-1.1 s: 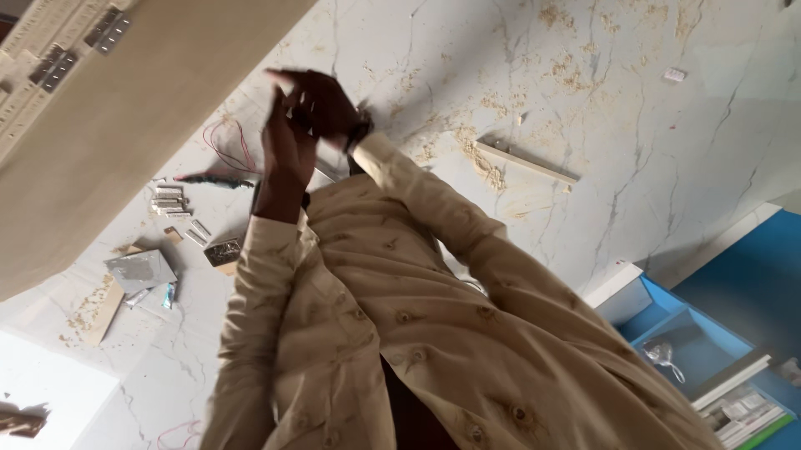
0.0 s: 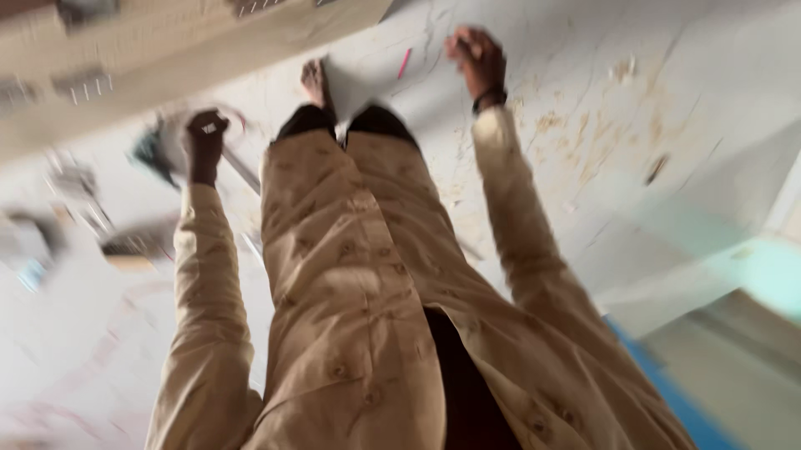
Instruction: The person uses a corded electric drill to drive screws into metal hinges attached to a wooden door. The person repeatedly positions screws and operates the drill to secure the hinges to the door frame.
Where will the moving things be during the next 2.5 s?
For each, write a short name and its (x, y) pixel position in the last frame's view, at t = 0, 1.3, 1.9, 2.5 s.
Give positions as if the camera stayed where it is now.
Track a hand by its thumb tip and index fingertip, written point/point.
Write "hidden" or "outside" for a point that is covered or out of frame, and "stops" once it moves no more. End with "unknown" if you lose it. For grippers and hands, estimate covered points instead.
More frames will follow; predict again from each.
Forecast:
beige door panel with metal hinges: (163, 77) (296, 39) (282, 63) (152, 96)
left hand: (229, 99)/(217, 87) (458, 237)/(451, 235) (443, 216)/(434, 218) (297, 70)/(310, 78)
right hand: (448, 23)/(452, 12) outside (418, 13)/outside outside

